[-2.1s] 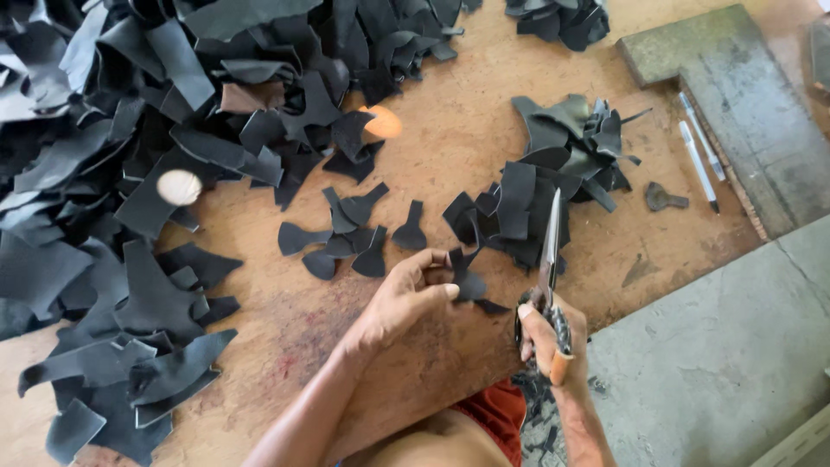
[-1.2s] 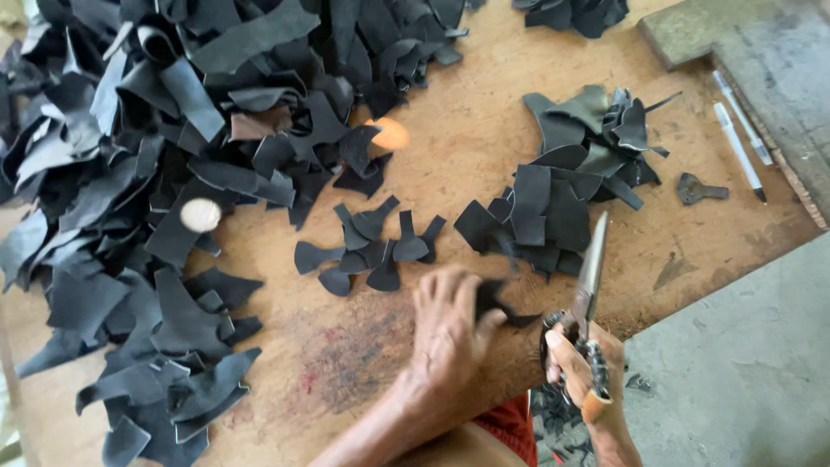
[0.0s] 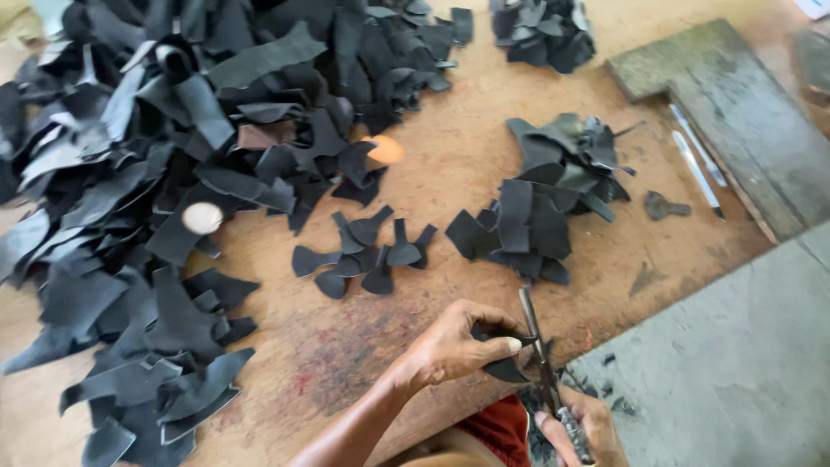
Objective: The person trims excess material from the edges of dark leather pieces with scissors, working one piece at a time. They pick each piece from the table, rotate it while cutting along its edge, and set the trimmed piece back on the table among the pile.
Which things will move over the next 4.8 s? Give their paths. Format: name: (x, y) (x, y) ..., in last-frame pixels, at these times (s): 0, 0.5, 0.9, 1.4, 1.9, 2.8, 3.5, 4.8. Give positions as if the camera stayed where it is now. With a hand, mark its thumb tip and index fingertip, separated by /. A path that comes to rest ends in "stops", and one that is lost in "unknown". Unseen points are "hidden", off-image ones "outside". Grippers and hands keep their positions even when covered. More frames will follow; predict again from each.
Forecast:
large metal scissors: (546, 374) (585, 341) (585, 307) (584, 233) (579, 227) (581, 240) (568, 282) (556, 322)
pointed dark leather offcut: (501, 353) (343, 191) (348, 201) stops
small paddle-shaped leather piece: (423, 243) (423, 243) (423, 243) (423, 243) (419, 241) (418, 272) (421, 270) hidden
bunch of paddle-shaped leather pieces: (358, 256) (358, 256) (358, 256) (358, 256) (353, 256) (383, 291) (365, 290) (365, 290)
thin dark leather sliver: (502, 320) (502, 320) (536, 350) hidden hidden hidden hidden hidden
left hand: (517, 346)/(527, 339) (410, 243)/(403, 206) (539, 346)/(550, 305) (534, 361)/(547, 343) (416, 255)/(409, 214) (355, 249)/(319, 217) (511, 220)/(491, 174) (468, 269)/(485, 227)
right hand: (543, 417)/(534, 396) (565, 377)/(571, 375) (558, 331)/(569, 339) (563, 250)/(569, 257) (559, 247)/(566, 255) (555, 256)/(565, 260) (540, 298)/(543, 304) (530, 344)/(532, 352)

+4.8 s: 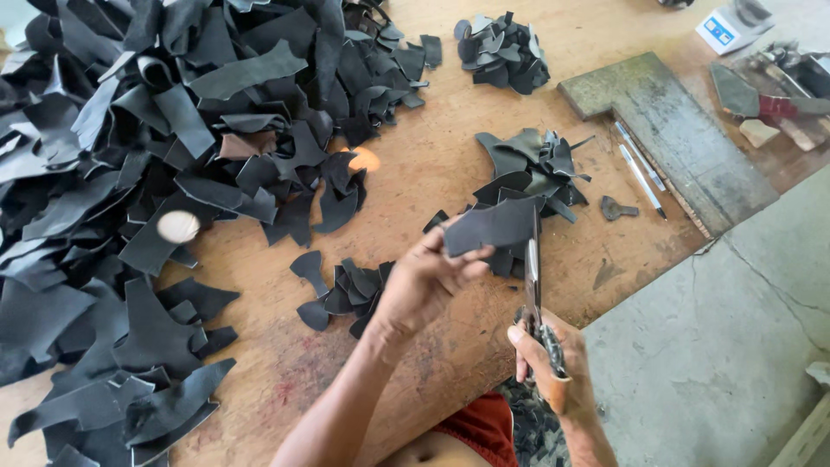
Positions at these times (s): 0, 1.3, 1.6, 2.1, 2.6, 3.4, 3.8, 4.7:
large metal scissors: (536, 309) (504, 277) (503, 277) (505, 275) (507, 279) (511, 274) (515, 292) (515, 326)
dark leather piece with a rounded end: (493, 226) (470, 220) (470, 217) (468, 214) (469, 215) (471, 220) (474, 232) (460, 231)
left hand: (457, 259)/(469, 221) (476, 224)/(477, 208) (475, 222)/(474, 204) (477, 217)/(476, 197) (478, 215)/(482, 206) (486, 220)/(491, 222) (487, 237)/(495, 234) (468, 251)/(470, 233)
right hand: (514, 331)/(516, 339) (481, 304)/(478, 296) (481, 305)/(481, 305) (488, 305)/(485, 309) (494, 310)/(490, 317) (496, 306)/(493, 310) (505, 326)/(503, 333) (505, 364)/(502, 361)

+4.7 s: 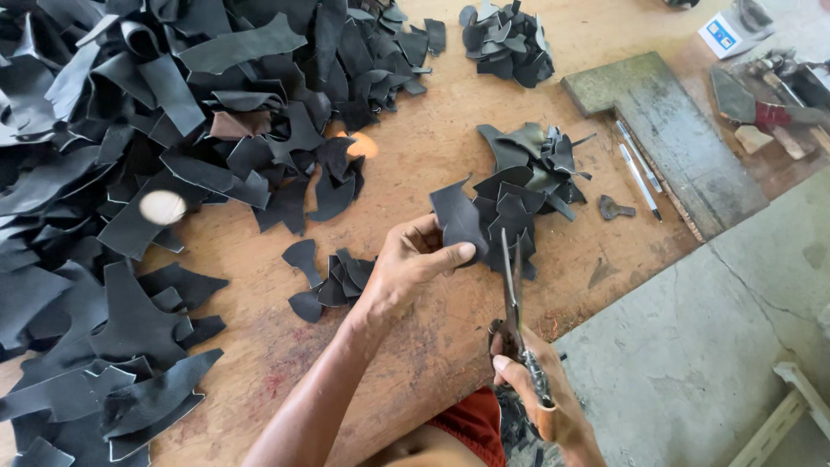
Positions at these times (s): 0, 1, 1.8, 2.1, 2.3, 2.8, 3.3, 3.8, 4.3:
large metal scissors: (514, 324) (498, 286) (494, 281) (496, 281) (498, 279) (501, 280) (502, 277) (501, 278) (504, 287)
dark leather piece with a rounded end: (462, 226) (478, 210) (472, 209) (476, 209) (477, 208) (483, 208) (485, 214) (484, 219) (483, 230)
left hand: (470, 247)/(473, 229) (472, 230)/(482, 232) (468, 227)/(478, 234) (471, 226)/(479, 232) (473, 225)/(483, 229) (474, 220)/(486, 223) (479, 225)/(490, 233) (476, 228)/(482, 234) (474, 239)/(475, 247)
right hand: (502, 363)/(499, 359) (475, 318)/(474, 306) (477, 318)/(479, 317) (478, 316)/(480, 317) (484, 315)/(482, 314) (488, 317)/(483, 318) (487, 312)/(481, 304) (494, 320)/(490, 322) (496, 324)/(497, 329)

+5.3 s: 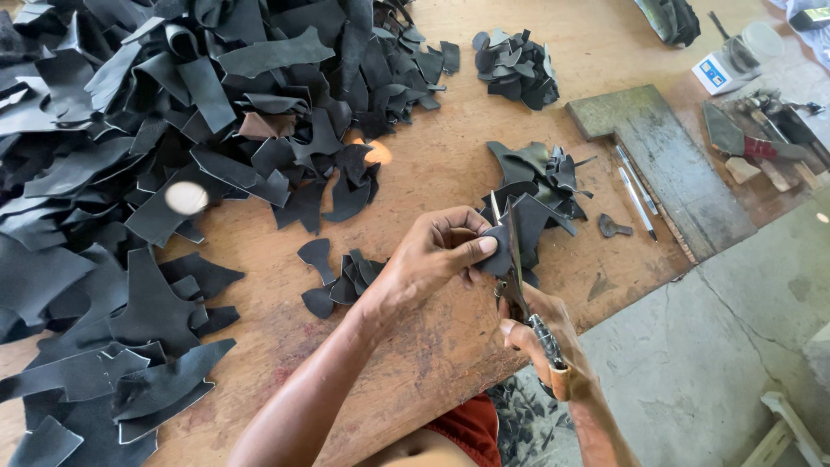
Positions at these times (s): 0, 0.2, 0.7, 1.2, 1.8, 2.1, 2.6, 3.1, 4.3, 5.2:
large metal scissors: (515, 285) (515, 287) (510, 291) (507, 297) (506, 297) (510, 286) (510, 284) (507, 305) (515, 320) (494, 292)
dark leather piece with a rounded end: (498, 246) (500, 247) (500, 245) (497, 247) (496, 255) (501, 263) (492, 252) (474, 268) (466, 222) (476, 213)
left hand: (493, 243)/(491, 245) (493, 243)/(489, 246) (487, 246)/(488, 247) (486, 248)/(489, 250) (493, 231)/(497, 244) (500, 240)/(503, 254) (496, 238)/(501, 245) (491, 261)/(494, 267) (477, 241)/(480, 223) (475, 238)/(469, 217)
right hand: (507, 324)/(505, 317) (507, 324)/(503, 321) (495, 318)/(488, 316) (498, 322)/(485, 321) (490, 324)/(488, 331) (491, 307)/(484, 307) (487, 315)/(488, 320) (493, 340)/(496, 339) (502, 354)/(498, 353) (478, 326)/(481, 325)

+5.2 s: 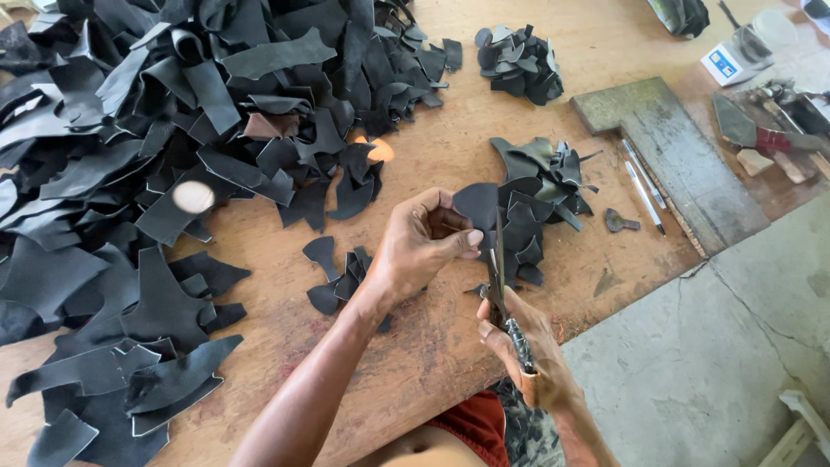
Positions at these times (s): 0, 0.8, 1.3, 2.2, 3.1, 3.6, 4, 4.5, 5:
dark leather piece with a rounded end: (479, 209) (479, 208) (478, 208) (491, 220) (493, 231) (498, 236) (496, 239) (499, 250) (503, 253)
left hand: (478, 234)/(472, 214) (478, 228)/(476, 213) (477, 227)/(477, 213) (486, 222)/(490, 214) (484, 232)/(484, 230) (488, 233)/(488, 235) (486, 241)/(483, 243) (485, 238)/(494, 237) (494, 239)/(505, 234)

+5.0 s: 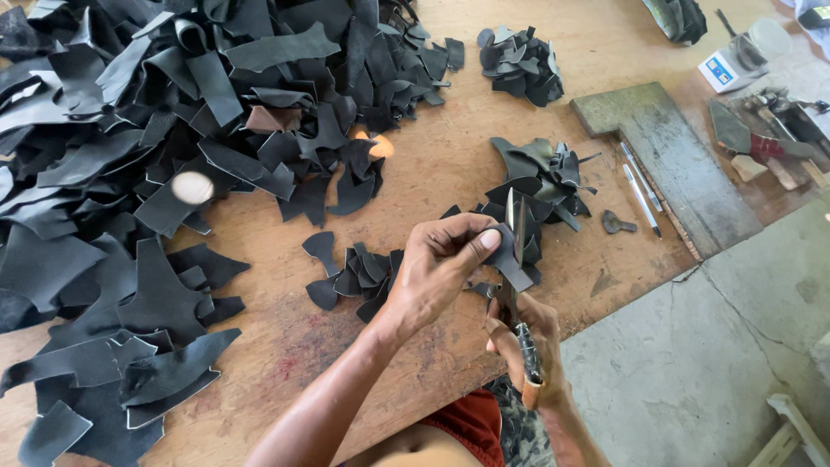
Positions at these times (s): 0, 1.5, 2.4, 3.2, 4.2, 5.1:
large metal scissors: (510, 293) (521, 352) (570, 335) (587, 333) (586, 337) (518, 309)
dark leather piece with a rounded end: (504, 250) (437, 297) (405, 278) stops
broad dark leather piece with traced outline: hidden (520, 231) (520, 231) (520, 231) (564, 335) (476, 242)
left hand: (497, 236)/(507, 231) (442, 287)/(450, 287) (537, 352)/(533, 297) (550, 307)/(558, 305) (571, 358)/(577, 326) (488, 252)/(482, 231)
right hand: (490, 321)/(495, 326) (510, 379)/(508, 391) (549, 355)/(550, 363) (562, 352)/(563, 356) (557, 367)/(557, 373) (503, 336)/(498, 326)

